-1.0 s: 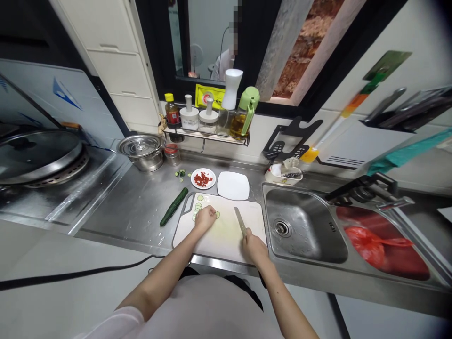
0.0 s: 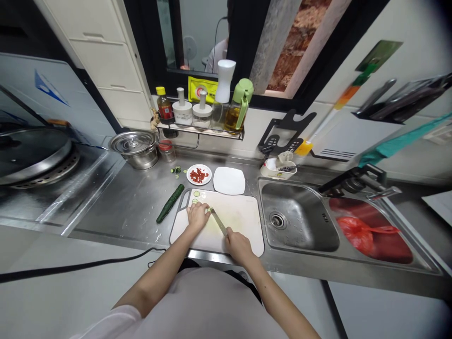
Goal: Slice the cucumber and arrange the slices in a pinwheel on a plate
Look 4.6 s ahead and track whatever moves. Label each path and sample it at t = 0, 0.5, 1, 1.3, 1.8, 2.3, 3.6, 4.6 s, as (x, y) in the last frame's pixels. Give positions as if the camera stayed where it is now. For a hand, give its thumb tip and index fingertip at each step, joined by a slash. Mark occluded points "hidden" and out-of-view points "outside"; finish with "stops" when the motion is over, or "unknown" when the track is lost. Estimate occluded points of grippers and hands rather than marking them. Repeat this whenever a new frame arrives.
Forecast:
kitchen knife: (220, 224) (219, 224) (217, 224) (217, 221) (219, 223) (220, 224) (222, 228) (238, 218)
right hand: (230, 236)/(227, 235) (228, 239)/(226, 235) (227, 242)/(223, 236) (226, 239)/(222, 233) (227, 238)/(223, 234) (228, 239)/(224, 234) (232, 242)/(228, 239) (244, 230)/(243, 228)

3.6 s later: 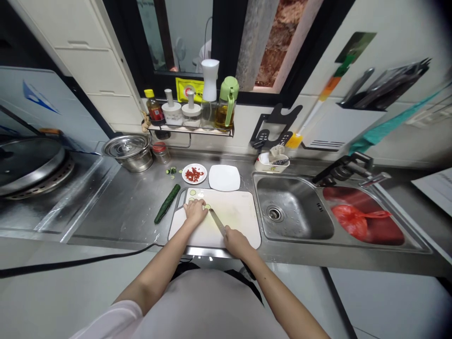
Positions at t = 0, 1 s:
kitchen knife: (219, 224) (234, 213)
right hand: (229, 236)/(226, 234) (240, 224)/(239, 222)

